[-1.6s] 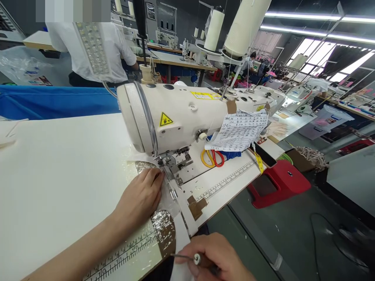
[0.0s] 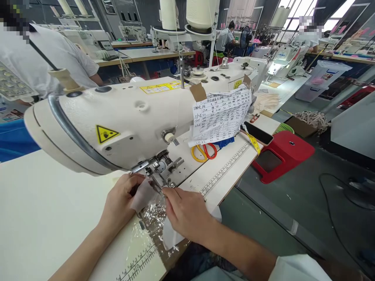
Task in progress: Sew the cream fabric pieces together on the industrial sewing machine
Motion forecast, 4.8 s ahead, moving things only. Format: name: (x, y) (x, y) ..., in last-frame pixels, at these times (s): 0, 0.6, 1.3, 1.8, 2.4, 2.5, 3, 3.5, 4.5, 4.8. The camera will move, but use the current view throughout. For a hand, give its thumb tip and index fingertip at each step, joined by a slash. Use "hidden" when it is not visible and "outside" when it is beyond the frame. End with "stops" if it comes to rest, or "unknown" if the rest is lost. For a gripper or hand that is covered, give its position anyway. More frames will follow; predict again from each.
wooden-handled awl: (163, 191) (188, 225) (211, 258) (203, 235) (198, 226) (198, 222) (193, 221) (194, 218) stops
cream fabric piece: (157, 199) (179, 215) (183, 221) (182, 219) (179, 229) (180, 227) (177, 222) (176, 218) stops
left hand: (142, 184)/(146, 185) (134, 197)/(153, 186) (138, 206)/(156, 186) (134, 201)/(153, 181) (137, 193)/(151, 178) (138, 192)/(151, 179) (134, 164)/(139, 161) (137, 162)/(141, 162) (130, 159)/(135, 159) (133, 164)/(139, 163)
right hand: (168, 200)/(163, 193) (191, 230)/(181, 228) (208, 267)/(198, 264) (199, 248)/(193, 246) (189, 233)/(186, 230) (188, 232)/(185, 227) (179, 231)/(185, 222) (180, 226)/(186, 221) (182, 224)/(186, 221) (182, 224)/(186, 220)

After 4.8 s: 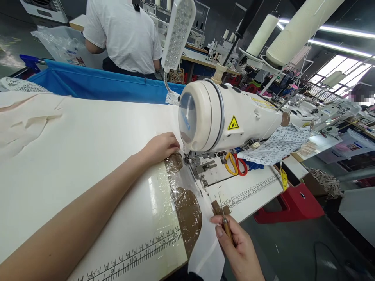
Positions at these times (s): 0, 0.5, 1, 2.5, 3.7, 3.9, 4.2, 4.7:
wooden-handled awl: (225, 223) (225, 223) (226, 225) (227, 226) (205, 197) (203, 218) (207, 207) (200, 185)
cream fabric piece: (206, 214) (206, 218) (207, 224) (208, 226) (192, 210) (184, 223) (190, 203) (187, 194)
right hand: (217, 222)/(209, 221) (218, 225)/(210, 223) (219, 225)/(209, 223) (219, 230)/(210, 227) (204, 201)/(194, 194) (203, 225)/(188, 210) (206, 215)/(199, 199) (203, 190)/(197, 184)

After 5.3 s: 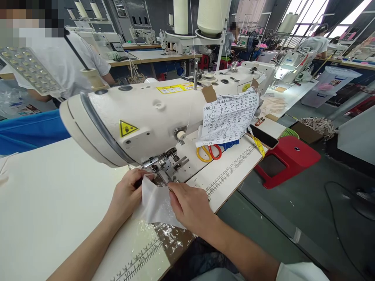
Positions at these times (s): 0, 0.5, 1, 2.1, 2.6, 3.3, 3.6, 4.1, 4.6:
wooden-handled awl: (169, 187) (168, 187) (168, 186) (167, 188) (193, 232) (197, 231) (196, 225) (191, 218) (187, 216)
cream fabric piece: (156, 203) (157, 203) (157, 202) (156, 203) (170, 220) (173, 222) (172, 220) (173, 216) (174, 212)
left hand: (152, 179)/(153, 178) (153, 178)/(152, 179) (152, 176)/(150, 178) (150, 179)/(152, 179) (153, 191)/(162, 182) (156, 200)/(162, 181) (155, 199)/(161, 179) (158, 199)/(162, 180) (162, 207)/(166, 188)
right hand: (171, 193)/(167, 188) (171, 193)/(167, 187) (172, 194)/(168, 188) (171, 192)/(169, 186) (199, 235)/(189, 232) (205, 236)/(190, 227) (203, 231)/(190, 222) (198, 224)/(186, 215) (193, 223)/(180, 212)

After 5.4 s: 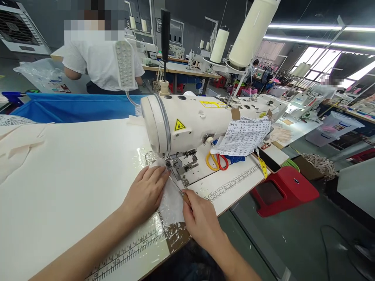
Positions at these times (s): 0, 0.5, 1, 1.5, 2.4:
wooden-handled awl: (185, 196) (192, 203) (206, 199) (206, 198) (182, 206)
cream fabric piece: (171, 196) (177, 194) (162, 172) (158, 168) (152, 159)
left hand: (161, 183)/(169, 173) (171, 192)/(175, 179) (170, 195)/(176, 182) (173, 197)/(177, 182) (169, 187)/(171, 174)
right hand: (186, 203)/(179, 194) (194, 208)/(186, 201) (202, 201)/(196, 197) (202, 200)/(195, 197) (178, 203)/(170, 197)

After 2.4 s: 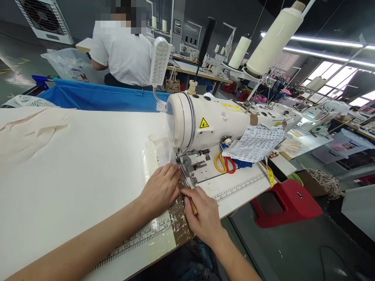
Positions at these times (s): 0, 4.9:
cream fabric piece: (165, 153) (158, 129)

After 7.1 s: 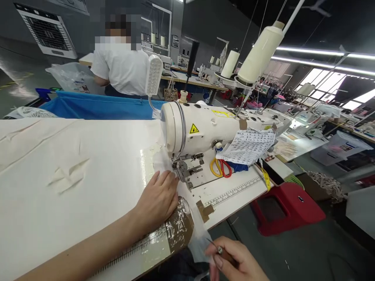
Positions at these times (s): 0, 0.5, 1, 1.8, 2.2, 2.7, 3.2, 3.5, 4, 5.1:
wooden-handled awl: (220, 250) (209, 233) (203, 234) (212, 236) (215, 241) (194, 230) (184, 185) stops
cream fabric piece: (194, 215) (189, 216) (183, 212) (187, 207) (195, 216) (189, 223) (177, 186) stops
left hand: (177, 190)/(180, 179) (171, 184)/(175, 175) (173, 184)/(175, 172) (176, 191)/(180, 179) (173, 186)/(178, 177) (171, 171)/(172, 173) (173, 173)/(172, 174) stops
right hand: (214, 252)/(203, 258) (203, 240)/(193, 238) (198, 238)/(187, 236) (205, 235)/(195, 236) (209, 241)/(200, 232) (191, 232)/(178, 221) (186, 191)/(183, 186) stops

